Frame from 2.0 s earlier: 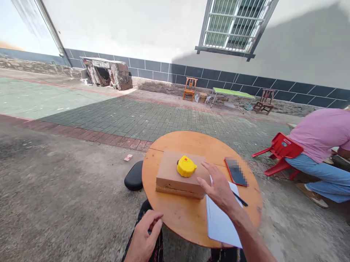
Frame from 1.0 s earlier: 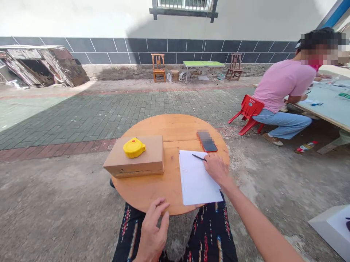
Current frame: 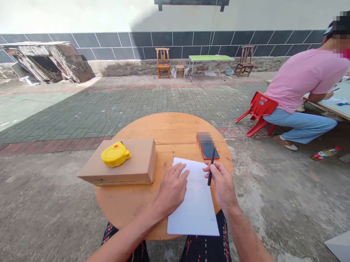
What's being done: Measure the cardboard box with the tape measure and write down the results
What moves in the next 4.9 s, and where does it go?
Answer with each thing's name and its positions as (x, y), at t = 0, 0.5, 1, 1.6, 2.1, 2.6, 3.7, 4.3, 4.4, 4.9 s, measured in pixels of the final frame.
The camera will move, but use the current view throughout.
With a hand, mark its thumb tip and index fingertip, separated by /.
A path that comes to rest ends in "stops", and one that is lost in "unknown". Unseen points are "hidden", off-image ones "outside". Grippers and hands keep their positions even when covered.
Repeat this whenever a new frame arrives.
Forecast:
black pen: (211, 167) (210, 157) (206, 159) (207, 159) (201, 160) (207, 158) (191, 161) (207, 165) (207, 166) (187, 164)
white paper sheets: (194, 199) (193, 202) (190, 197) (189, 198) (188, 200) stops
left hand: (184, 182)/(190, 173) (195, 182)/(198, 171) (190, 181)/(197, 167) (192, 181)/(196, 169) (191, 182)/(194, 168) (186, 184)/(187, 169) (179, 187)/(179, 175) stops
right hand: (212, 164)/(208, 164) (211, 157)/(208, 157) (207, 160)/(204, 159) (210, 159)/(207, 161) (204, 161)/(201, 160) (209, 160)/(208, 160) (191, 163)/(189, 161) (204, 163)/(203, 162) (203, 165)/(203, 164) (182, 165)/(182, 167)

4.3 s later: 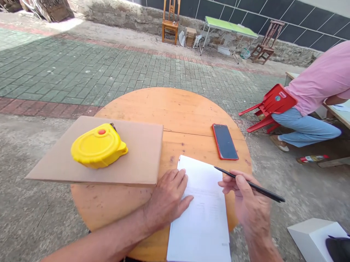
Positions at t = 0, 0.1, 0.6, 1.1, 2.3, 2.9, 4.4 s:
black pen: (250, 185) (249, 186) (221, 179) (209, 175) (205, 171) (204, 171) (207, 170)
right hand: (236, 175)/(231, 171) (233, 176)/(230, 173) (202, 170)/(200, 171) (193, 167)/(190, 167) (190, 164)/(187, 166) (189, 165)/(186, 167) (191, 163)/(189, 165)

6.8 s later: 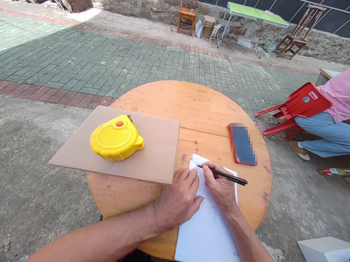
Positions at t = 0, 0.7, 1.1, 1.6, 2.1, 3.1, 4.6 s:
black pen: (223, 174) (226, 175) (224, 175) (225, 174) (228, 176) (226, 176) (231, 203)
left hand: (201, 196)/(201, 177) (201, 196)/(202, 180) (201, 196)/(202, 180) (201, 196)/(203, 181) (201, 196)/(203, 182) (200, 196)/(202, 181) (199, 201)/(202, 189)
right hand: (205, 166)/(202, 168) (208, 166)/(206, 168) (207, 166)/(204, 169) (207, 166)/(205, 168) (209, 166)/(207, 168) (208, 167)/(205, 168) (227, 195)/(220, 180)

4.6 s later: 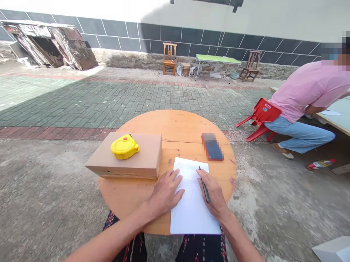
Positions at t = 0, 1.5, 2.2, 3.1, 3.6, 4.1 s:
brown cardboard box: (127, 156) (127, 156) (127, 156) (128, 160) (131, 170) (142, 197)
yellow tape measure: (125, 147) (125, 147) (125, 147) (125, 147) (125, 161) (183, 185)
black pen: (204, 186) (198, 171) stops
white paper sheets: (193, 198) (196, 196) (195, 188) stops
left hand: (181, 189)/(183, 180) (183, 209)/(184, 193) (190, 229)/(188, 203) (91, 157)/(99, 149) (90, 178)/(100, 165) (92, 236)/(88, 211)
right hand: (200, 181)/(196, 171) (218, 201)/(213, 187) (213, 204)/(210, 191) (123, 163)/(136, 141) (119, 173)/(128, 150) (185, 192)/(184, 169)

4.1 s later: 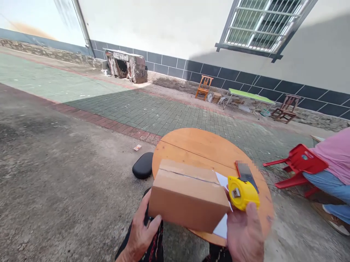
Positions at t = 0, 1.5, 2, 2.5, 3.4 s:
brown cardboard box: (189, 196) (192, 180) stops
yellow tape measure: (243, 194) outside outside (276, 233) (259, 175)
left hand: (157, 209)/(151, 190) (202, 250)/(195, 261) outside (147, 184)/(141, 192) (169, 153)/(163, 157)
right hand: (250, 198)/(242, 183) (240, 261)/(211, 248) unknown

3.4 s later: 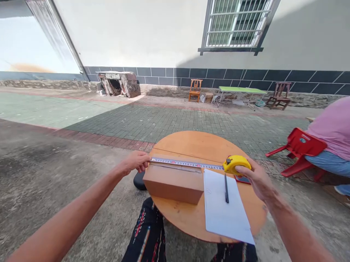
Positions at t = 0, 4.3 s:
yellow tape measure: (237, 165) outside
left hand: (153, 159)/(148, 164) (192, 184)/(189, 188)
right hand: (236, 165)/(232, 159) outside/(175, 243)

